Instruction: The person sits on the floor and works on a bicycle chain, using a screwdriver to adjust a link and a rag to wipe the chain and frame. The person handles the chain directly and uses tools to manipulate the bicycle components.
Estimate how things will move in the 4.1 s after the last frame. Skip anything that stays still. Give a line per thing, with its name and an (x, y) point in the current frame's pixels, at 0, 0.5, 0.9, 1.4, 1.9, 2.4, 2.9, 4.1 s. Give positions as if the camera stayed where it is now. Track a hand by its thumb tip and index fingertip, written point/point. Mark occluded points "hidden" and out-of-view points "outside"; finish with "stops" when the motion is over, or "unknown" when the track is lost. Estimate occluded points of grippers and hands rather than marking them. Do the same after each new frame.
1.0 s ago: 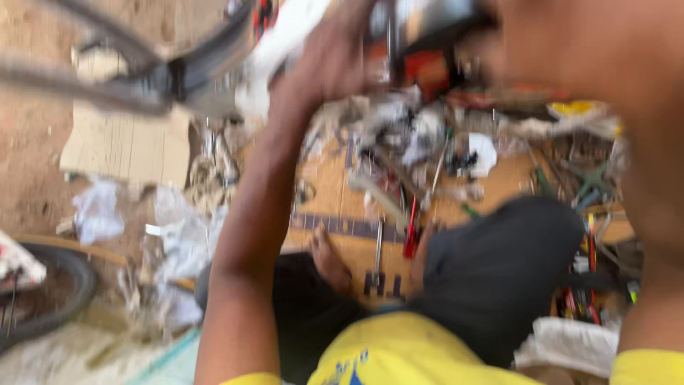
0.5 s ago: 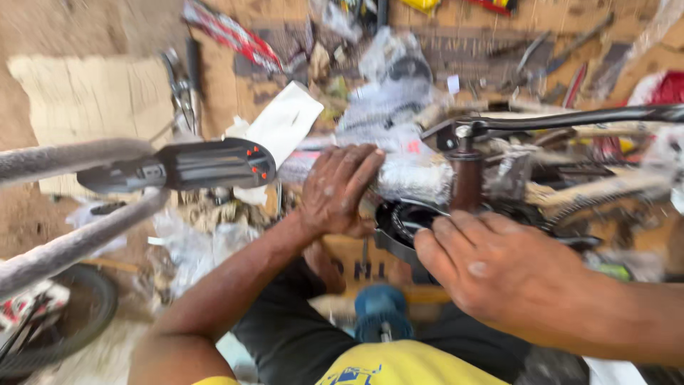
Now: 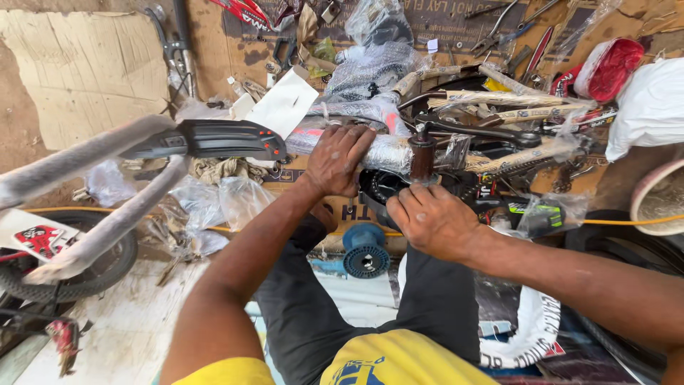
plastic-wrapped bicycle frame with fork and black mudguard: (333, 144) (311, 153) (316, 172) (314, 113) (307, 107) (299, 106) (285, 95) (247, 134)
left hand: (357, 167)/(371, 128) (344, 188)/(358, 136) (353, 204)/(359, 156) (365, 171)/(359, 134) (359, 161)/(349, 128) (359, 161)/(349, 130) (314, 169)/(312, 137) (28, 213)/(17, 207)
right hand: (405, 218)/(399, 199) (393, 236)/(386, 218) (394, 261)/(389, 246) (387, 180)/(383, 171) (373, 161)/(366, 152) (371, 160)/(366, 146) (346, 151)/(354, 136) (302, 146)/(307, 120)

